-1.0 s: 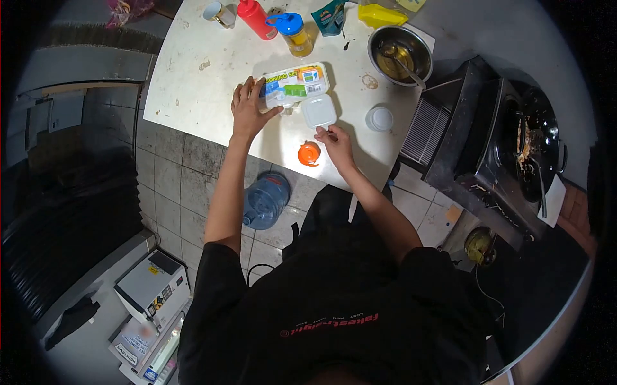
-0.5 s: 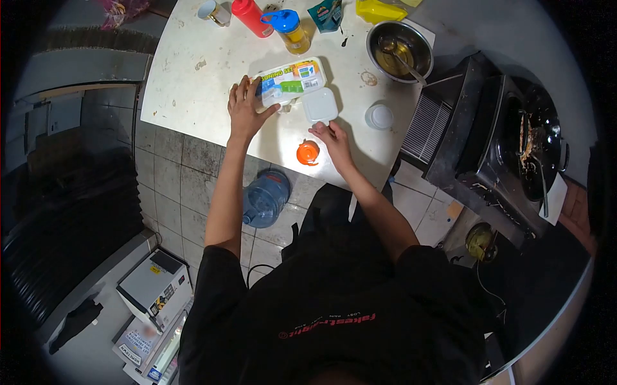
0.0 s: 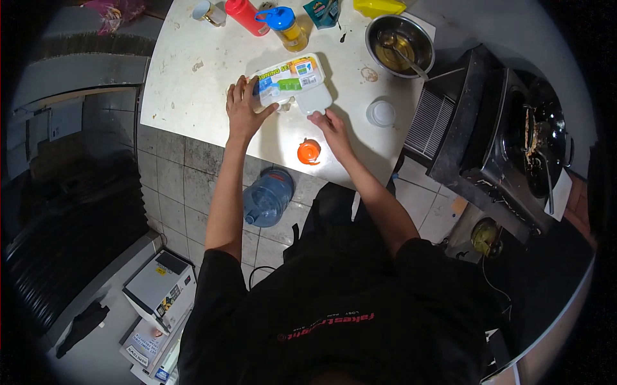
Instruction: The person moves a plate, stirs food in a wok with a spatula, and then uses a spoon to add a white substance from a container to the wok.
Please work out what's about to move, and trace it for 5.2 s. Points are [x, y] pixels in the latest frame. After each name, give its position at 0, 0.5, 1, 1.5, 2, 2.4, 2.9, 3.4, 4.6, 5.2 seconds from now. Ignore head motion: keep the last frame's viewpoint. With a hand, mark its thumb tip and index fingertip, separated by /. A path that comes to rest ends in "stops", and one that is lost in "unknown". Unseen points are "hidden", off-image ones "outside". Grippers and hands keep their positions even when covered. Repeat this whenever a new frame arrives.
white-lidded seasoning container: [314, 100] [306, 91] [307, 89] [307, 89] hidden hidden hidden hidden hidden hidden
white-lidded seasoning container with pale powder: [284, 104] [284, 104] [279, 102] [277, 104] [299, 118] [402, 144] [517, 192] [541, 195] [567, 193] [565, 187]
small white plastic spoon: hidden hidden hidden hidden hidden [402, 125] [511, 188] hidden [578, 207] [577, 205]
left hand: [276, 106]/[255, 78] [274, 104]/[254, 78] [281, 105]/[277, 105] [279, 115]/[286, 119] [292, 139]/[299, 146] [372, 171]/[371, 169] [488, 204]/[494, 197] [525, 202]/[529, 196] [548, 207]/[553, 199] [547, 200]/[552, 194]
right hand: [315, 115]/[314, 111] [298, 93]/[304, 95] [326, 143]/[329, 134] [344, 150]/[341, 143] [351, 148]/[346, 142] [460, 177]/[455, 162] [537, 185]/[530, 177] [566, 206]/[566, 198] [578, 211]/[581, 207] [580, 208]/[581, 205]

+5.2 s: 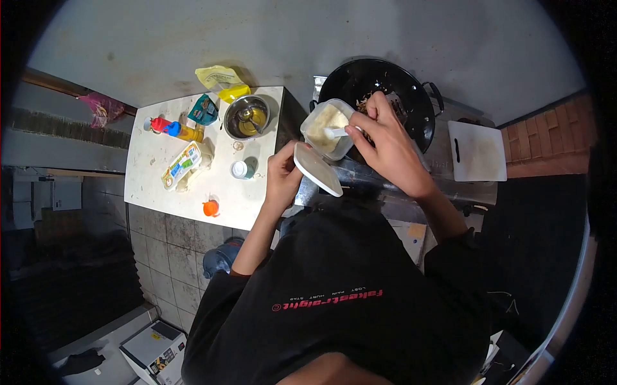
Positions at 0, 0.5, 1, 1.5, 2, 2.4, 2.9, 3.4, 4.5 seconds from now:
white-lidded seasoning container with pale powder: [328, 133] [329, 130] [332, 129] [325, 128] [327, 128] [329, 129] [329, 129] [321, 128] [231, 164]
small white plastic spoon: [338, 132] [341, 132] [347, 130] [346, 128] [347, 126] [346, 123] [347, 123] [381, 102] hidden
left hand: [311, 160]/[313, 150] [312, 155]/[313, 147] [314, 152]/[317, 146] [308, 150]/[312, 145] [309, 151]/[314, 146] [310, 153]/[315, 146] [311, 152]/[316, 146] [305, 149]/[308, 150] [220, 179]/[227, 186]
right hand: [353, 131]/[360, 127] [353, 129]/[360, 126] [355, 131]/[361, 128] [365, 124]/[368, 127] [368, 124]/[371, 123] [365, 122]/[370, 121] [366, 121]/[372, 120] [401, 104]/[401, 107] [271, 138]/[266, 119]

